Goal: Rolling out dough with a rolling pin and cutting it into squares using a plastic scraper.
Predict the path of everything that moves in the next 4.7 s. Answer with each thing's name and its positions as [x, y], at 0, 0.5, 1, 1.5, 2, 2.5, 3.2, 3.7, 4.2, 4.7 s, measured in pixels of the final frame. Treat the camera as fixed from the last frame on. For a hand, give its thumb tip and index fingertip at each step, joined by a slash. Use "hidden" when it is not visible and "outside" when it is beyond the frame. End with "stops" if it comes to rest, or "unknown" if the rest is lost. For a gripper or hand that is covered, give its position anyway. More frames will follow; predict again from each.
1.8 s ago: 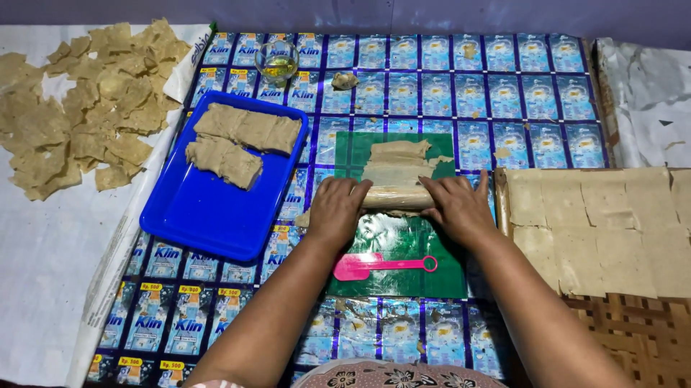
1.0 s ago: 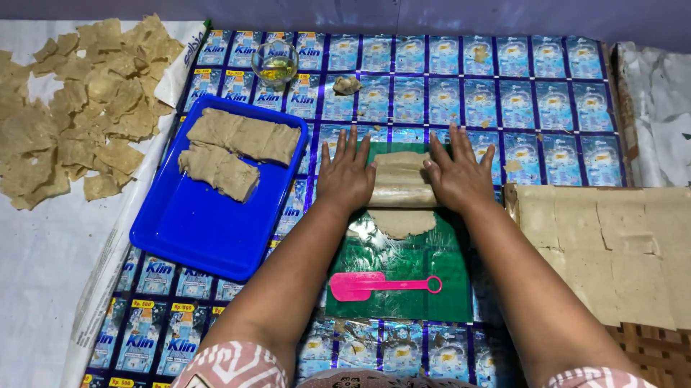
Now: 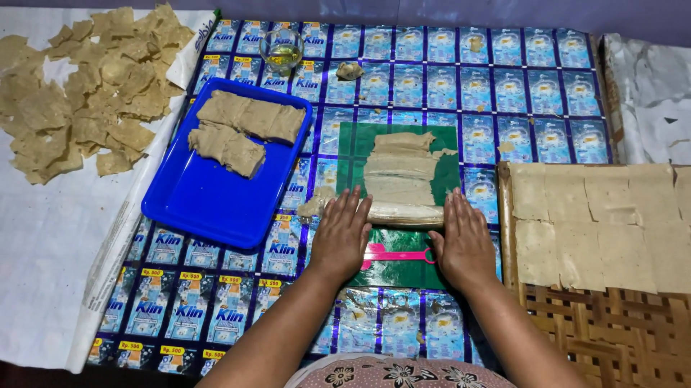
wooden rolling pin: [399, 214] [401, 211] [401, 184] [401, 157] [398, 177] [397, 213] [397, 169] [400, 170] [400, 207] [402, 166]
left hand: [370, 225]/[367, 195] [371, 220]/[367, 190] [376, 164]/[368, 141] [372, 103]/[355, 76] [368, 155]/[361, 126] [361, 232]/[358, 199] [368, 135]/[358, 107] [370, 151]/[361, 120] [368, 229]/[363, 196] [375, 142]/[366, 118]
right hand: [431, 229]/[451, 194] [428, 233]/[454, 197] [427, 175]/[451, 147] [434, 103]/[452, 81] [427, 157]/[437, 128] [431, 234]/[444, 200] [425, 136]/[444, 108] [425, 148]/[441, 114] [427, 226]/[450, 188] [427, 134]/[442, 108]

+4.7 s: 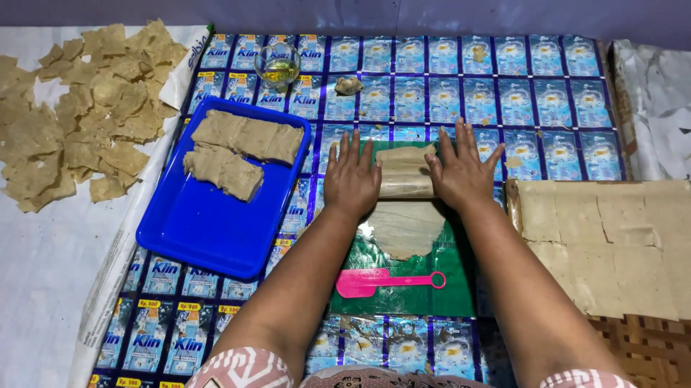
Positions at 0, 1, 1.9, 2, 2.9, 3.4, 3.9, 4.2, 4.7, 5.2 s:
wooden rolling pin: [405, 185] [401, 168] [372, 181] [338, 177] [324, 183] stops
pink plastic scraper: [389, 281] [389, 281] [364, 292] [366, 298] [448, 272] [493, 192] [455, 180] [427, 178] [443, 199] [475, 246]
left hand: [378, 163]/[369, 139] [374, 130]/[358, 98] [347, 224]/[328, 203] [332, 222]/[308, 203] [324, 230]/[305, 206] stops
right hand: [429, 154]/[443, 128] [423, 129]/[434, 104] [372, 306]/[365, 283] [380, 307]/[367, 287] [434, 271]/[431, 263] [476, 191]/[475, 186] [440, 182]/[439, 178] [408, 183]/[412, 177] [425, 199]/[429, 193] [461, 247]/[458, 240]

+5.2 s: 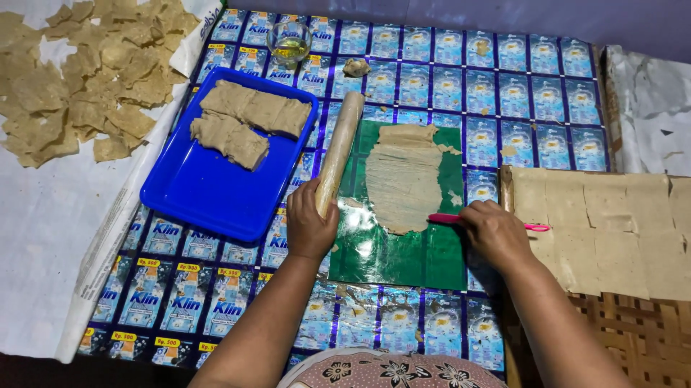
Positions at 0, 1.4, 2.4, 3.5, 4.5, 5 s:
pink plastic scraper: [484, 222] [430, 272] [432, 212] [390, 264] [398, 191] [464, 264]
right hand: [465, 226]/[463, 219] [426, 257]/[438, 256] [429, 196]/[440, 196] [388, 249]/[397, 249] [394, 176]/[405, 176] [464, 277]/[449, 244]

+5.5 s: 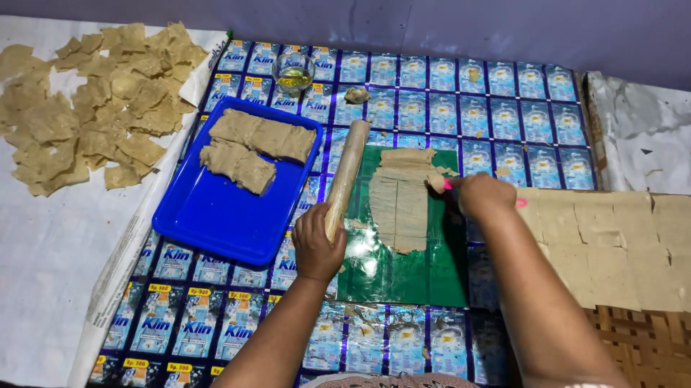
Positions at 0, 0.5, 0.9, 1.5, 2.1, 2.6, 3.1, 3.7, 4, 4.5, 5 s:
pink plastic scraper: [475, 191] [467, 172] [472, 170] [423, 278] [471, 234] [444, 215] [448, 238] [471, 248] stops
rectangular cut dough piece: [411, 209] [411, 209] [411, 209] [411, 209] [411, 209] [416, 208] [406, 215] [448, 265] [484, 304] [549, 344] [570, 337]
small dough offcut: hidden hidden [410, 244] [406, 241] [414, 281] stops
left hand: [340, 226]/[327, 203] [339, 226]/[326, 202] [339, 223]/[325, 201] [341, 223]/[325, 201] [391, 277]/[401, 258] [389, 206]/[398, 204] [373, 199]/[398, 204] [436, 226]/[445, 241] [464, 262]/[465, 274] [521, 313]/[528, 305] [553, 303]/[562, 283]
right hand: [469, 188]/[466, 183] [462, 168]/[468, 167] [477, 171]/[481, 168] [422, 275]/[428, 274] [473, 232]/[474, 230] [444, 211]/[447, 214] [455, 254]/[451, 226] [495, 249]/[458, 246] [535, 308]/[505, 304] [587, 369]/[563, 351] [579, 364]/[575, 345]

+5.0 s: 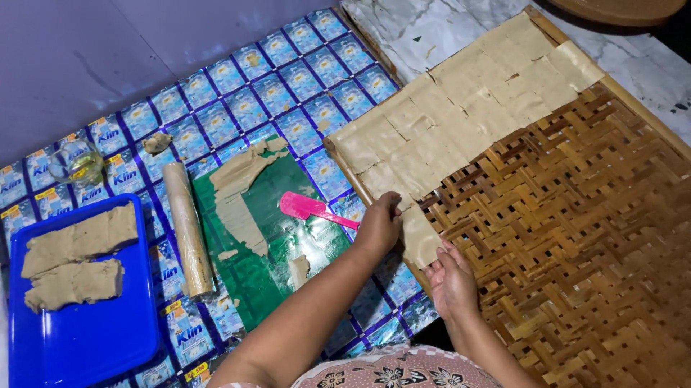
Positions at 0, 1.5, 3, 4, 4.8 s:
pink plastic scraper: [324, 213] [324, 213] [324, 213] [315, 214] [273, 239]
rectangular cut dough piece: [419, 237] [415, 205] [417, 231] [398, 235] [398, 235]
small dough offcut: [299, 271] [299, 271] [299, 271] [299, 271] [251, 236]
left hand: [400, 218]/[398, 197] [367, 222]/[369, 232] [377, 250]/[375, 253] [288, 289]/[268, 266] [219, 276]/[204, 244]
right hand: [442, 250]/[437, 236] [434, 212]/[429, 188] [432, 257]/[446, 228] [321, 229]/[311, 214] [268, 245]/[260, 240]

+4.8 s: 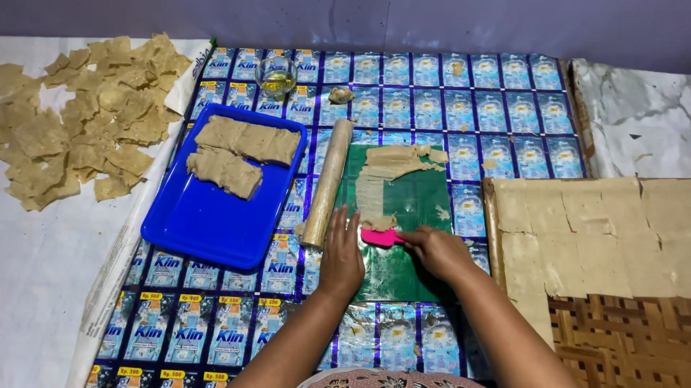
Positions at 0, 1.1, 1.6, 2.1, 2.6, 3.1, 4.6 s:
pink plastic scraper: [402, 239] [417, 176] [385, 173] [433, 191] [417, 173] [424, 183] [437, 193]
rolled sheet of dough: [383, 175] [393, 162] [396, 161] [394, 161] [393, 162] [393, 161] [403, 188]
left hand: [350, 244]/[357, 212] [357, 244]/[353, 218] [357, 244]/[354, 217] [359, 245]/[354, 219] [370, 184]/[371, 156] [374, 177]/[368, 154] [404, 184]/[401, 156]
right hand: [405, 245]/[398, 236] [423, 200]/[423, 177] [384, 197]/[394, 164] [433, 199]/[439, 181] [416, 196]/[420, 167] [424, 194]/[426, 169] [444, 215]/[428, 192]

